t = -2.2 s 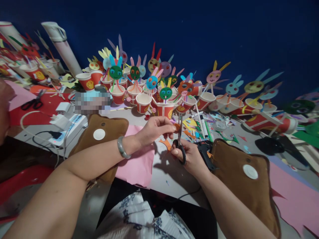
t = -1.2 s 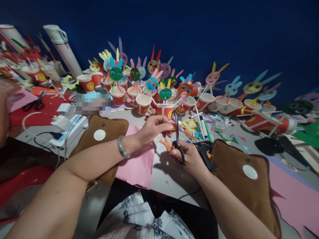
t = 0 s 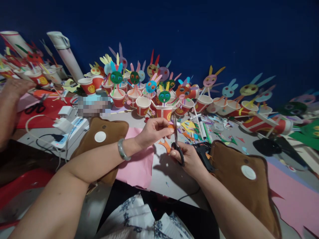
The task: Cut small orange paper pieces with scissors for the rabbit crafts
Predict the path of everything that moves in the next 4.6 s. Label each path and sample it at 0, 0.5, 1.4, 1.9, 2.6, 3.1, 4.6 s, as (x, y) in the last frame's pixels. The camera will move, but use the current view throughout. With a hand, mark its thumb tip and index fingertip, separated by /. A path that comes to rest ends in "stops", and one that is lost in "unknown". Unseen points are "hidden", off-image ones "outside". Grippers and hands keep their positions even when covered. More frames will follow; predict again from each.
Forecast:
left hand: (175, 130)/(171, 132) (174, 129)/(170, 132) (175, 133)/(169, 133) (174, 134)/(169, 134) (175, 134)/(169, 134) (175, 134)/(168, 134) (172, 124)/(169, 133)

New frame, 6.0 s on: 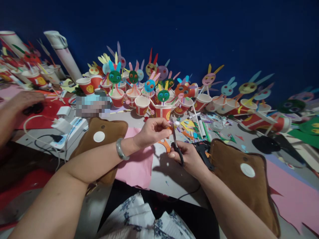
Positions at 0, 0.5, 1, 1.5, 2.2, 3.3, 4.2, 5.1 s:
black-handled scissors: (175, 142) (176, 141) (176, 141) (176, 141) (192, 138) (181, 140) (178, 141) (178, 141)
small orange paper piece: (170, 129) (170, 129) (170, 128) (169, 128) (175, 141) (176, 134) stops
left hand: (172, 132)/(168, 131) (171, 124)/(168, 132) (173, 130)/(167, 129) (172, 130)/(168, 129) (177, 143)/(171, 143) (179, 132)/(171, 135) stops
right hand: (166, 154)/(175, 155) (166, 152)/(177, 155) (166, 151)/(177, 155) (166, 151)/(177, 155) (177, 140)/(177, 142) (173, 148)/(171, 142) (166, 150)/(170, 151) (168, 150)/(173, 152)

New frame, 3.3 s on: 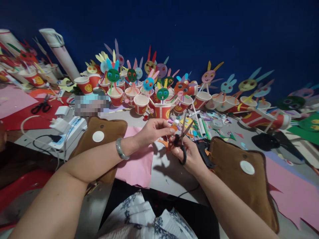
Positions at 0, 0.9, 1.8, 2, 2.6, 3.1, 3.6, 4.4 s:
right hand: (172, 147)/(170, 141) (166, 149)/(170, 149) (168, 149)/(173, 151) (168, 149)/(173, 151) (167, 150)/(174, 152) stops

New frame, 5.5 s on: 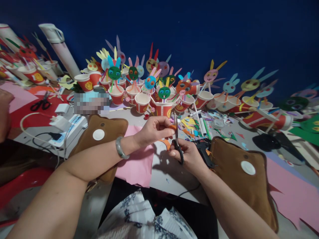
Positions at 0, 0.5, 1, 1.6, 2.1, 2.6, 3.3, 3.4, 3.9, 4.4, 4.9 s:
left hand: (176, 132)/(168, 130) (176, 131)/(167, 130) (175, 131)/(168, 129) (173, 121)/(172, 128) (178, 131)/(170, 131) (177, 131)/(170, 131) (174, 130)/(168, 130) (174, 130)/(168, 129) (174, 128)/(169, 128) (176, 129)/(170, 129) (176, 130)/(169, 130)

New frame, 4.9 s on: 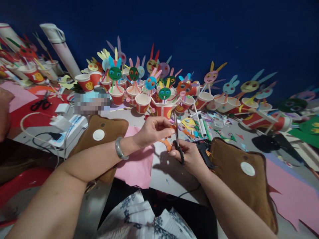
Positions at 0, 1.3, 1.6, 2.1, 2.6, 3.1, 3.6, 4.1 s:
left hand: (176, 131)/(169, 131) (171, 128)/(169, 129) (169, 119)/(169, 127) (174, 129)/(169, 130) (173, 129)/(168, 129) (171, 127)/(168, 127) (173, 122)/(169, 126) (172, 127)/(169, 127)

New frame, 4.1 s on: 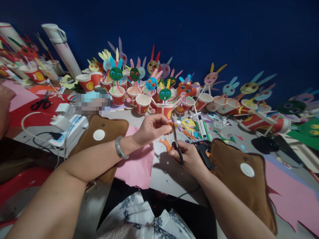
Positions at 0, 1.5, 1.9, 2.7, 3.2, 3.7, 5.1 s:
black-handled scissors: (176, 140) (177, 141) (177, 141) (176, 141) (176, 141) (177, 141) (196, 140)
left hand: (173, 128)/(169, 128) (175, 134)/(168, 133) (174, 133)/(168, 133) (172, 131)/(167, 131) (172, 131)/(167, 131) (170, 127)/(168, 129) (161, 142)/(158, 142)
right hand: (166, 150)/(176, 156) (167, 153)/(173, 154) (167, 153)/(174, 155) (167, 152)/(174, 155) (168, 152)/(174, 155) (167, 150)/(177, 155) (179, 140)/(183, 141)

